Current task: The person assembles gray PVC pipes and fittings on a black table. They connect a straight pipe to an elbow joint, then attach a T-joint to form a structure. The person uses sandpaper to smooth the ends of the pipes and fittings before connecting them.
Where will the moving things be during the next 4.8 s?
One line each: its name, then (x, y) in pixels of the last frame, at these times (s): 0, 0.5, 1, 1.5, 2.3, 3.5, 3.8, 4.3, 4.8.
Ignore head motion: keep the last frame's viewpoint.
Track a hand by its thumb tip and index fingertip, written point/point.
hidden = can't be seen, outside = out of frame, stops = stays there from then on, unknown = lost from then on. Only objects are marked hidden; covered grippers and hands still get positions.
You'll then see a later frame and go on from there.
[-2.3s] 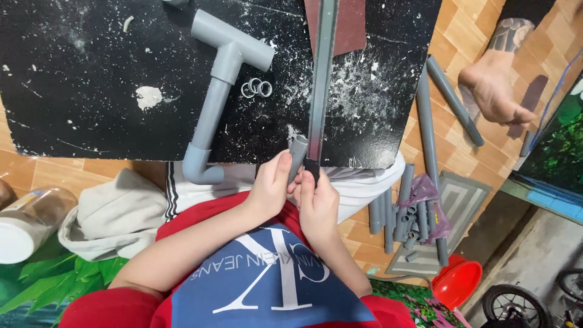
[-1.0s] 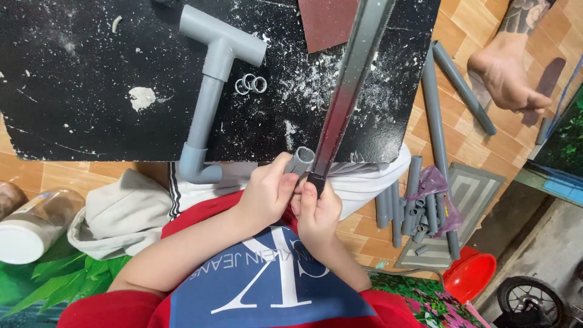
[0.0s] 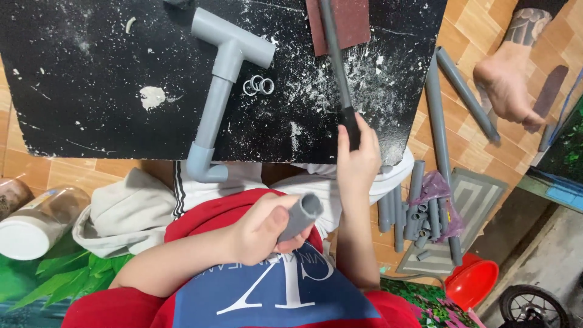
short gray PVC pipe: (299, 219) (308, 224) (309, 243) (318, 245) (316, 252) (333, 242) (333, 241) (331, 240) (322, 232)
long knife with black handle: (336, 62) (337, 76) stops
left hand: (279, 202)/(303, 236) (295, 222)/(310, 234) (307, 263)/(318, 236) (303, 268)/(312, 248) (307, 268)/(316, 241) (317, 233)/(318, 216) (315, 233)/(320, 219) (314, 231)/(317, 219) (310, 231)/(309, 217)
right hand: (342, 128)/(355, 116) (332, 245)/(328, 214) (306, 270)/(306, 204) (303, 267)/(296, 242) (316, 293)/(288, 232) (308, 273)/(311, 216) (304, 268)/(324, 201) (312, 257)/(318, 219) (321, 248)/(314, 208)

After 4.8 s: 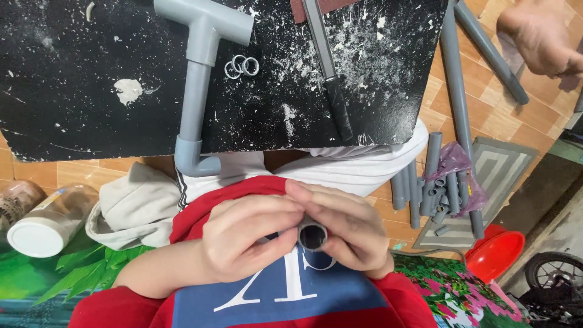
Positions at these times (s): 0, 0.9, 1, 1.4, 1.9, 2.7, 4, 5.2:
short gray PVC pipe: (312, 233) (324, 219) (326, 215) (335, 74) outside outside outside outside
left hand: (299, 232)/(295, 219) (314, 235)/(314, 226) (316, 230)/(316, 219) (330, 90)/(333, 75) outside outside outside outside
right hand: (311, 251)/(301, 208) (322, 231)/(312, 214) (326, 225)/(314, 208) (339, 82)/(317, 75) outside outside outside outside

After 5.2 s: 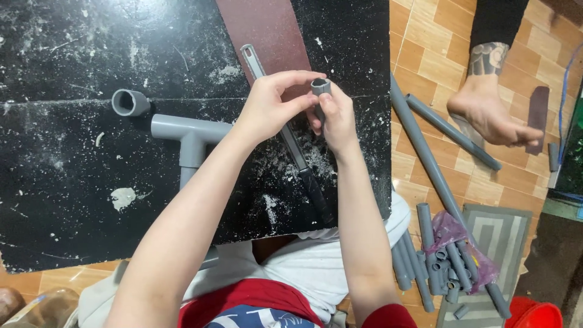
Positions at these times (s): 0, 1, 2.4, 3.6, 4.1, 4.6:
right hand: (320, 89)/(306, 100) (317, 109)/(305, 96) (313, 105)/(304, 103) (324, 90)/(309, 81) stops

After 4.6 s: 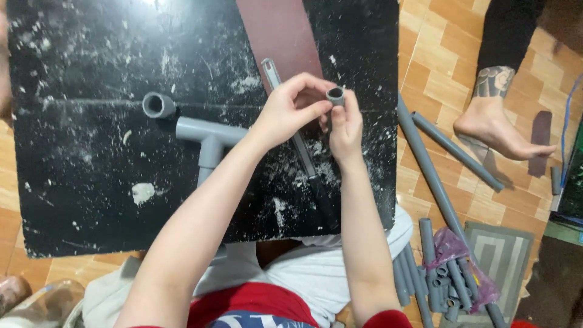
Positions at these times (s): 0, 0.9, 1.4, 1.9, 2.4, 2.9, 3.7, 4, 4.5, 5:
left hand: (329, 106)/(330, 93) (330, 106)/(330, 94) (330, 107)/(329, 85) (331, 107)/(334, 92) (328, 99)/(338, 87) (335, 111)/(339, 92) (332, 102)/(334, 85) (324, 93)/(334, 79) (332, 100)/(342, 90) (333, 105)/(342, 91)
right hand: (337, 103)/(322, 94) (339, 106)/(322, 99) (342, 105)/(323, 99) (340, 106)/(331, 98) (336, 106)/(335, 90) (319, 108)/(343, 94) (316, 104)/(323, 95) (336, 106)/(323, 93) (338, 102)/(319, 106) (332, 108)/(318, 113)

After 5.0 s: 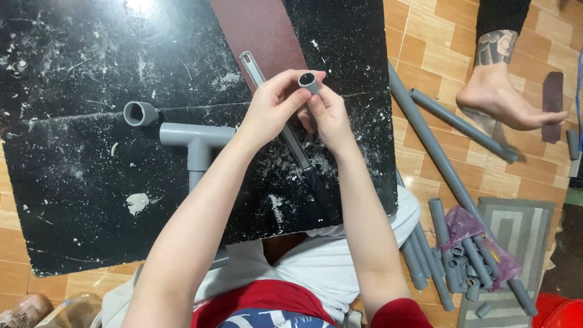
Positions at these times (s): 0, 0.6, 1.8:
left hand: (311, 91)/(320, 75) (303, 81)/(318, 75) (310, 88)/(323, 79)
right hand: (311, 94)/(300, 101) (299, 99)/(296, 98) (310, 93)/(298, 97)

